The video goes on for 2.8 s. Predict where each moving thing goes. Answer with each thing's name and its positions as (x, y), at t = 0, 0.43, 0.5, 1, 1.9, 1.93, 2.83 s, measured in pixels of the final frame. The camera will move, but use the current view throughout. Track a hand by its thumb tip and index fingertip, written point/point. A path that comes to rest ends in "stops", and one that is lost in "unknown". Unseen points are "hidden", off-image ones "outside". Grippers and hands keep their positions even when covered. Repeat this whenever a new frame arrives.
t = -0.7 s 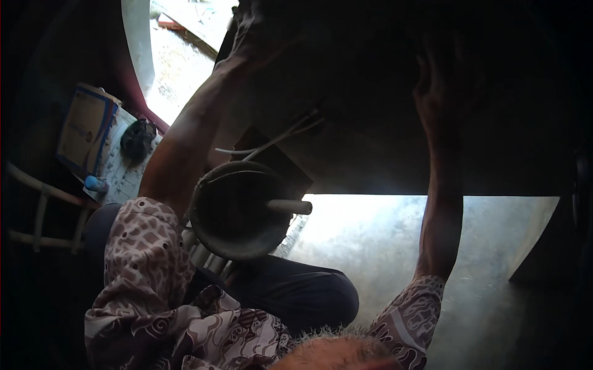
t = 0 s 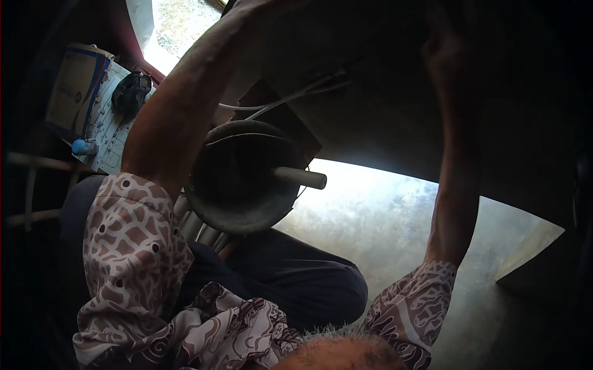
rectangular plastering float: (459, 32) (423, 91) (416, 100) (371, 160) (271, 101) (270, 102) (251, 105)
wooden-handled trowel: (293, 175) (293, 175) (293, 175) (293, 175) (292, 179) (289, 180) (303, 200)
right hand: (442, 36)/(439, 11) (407, 38)/(407, 17) (394, 73)/(392, 55) (397, 155)/(397, 146) (292, 178)/(296, 170) (289, 179)/(293, 172) (313, 211)/(310, 196)

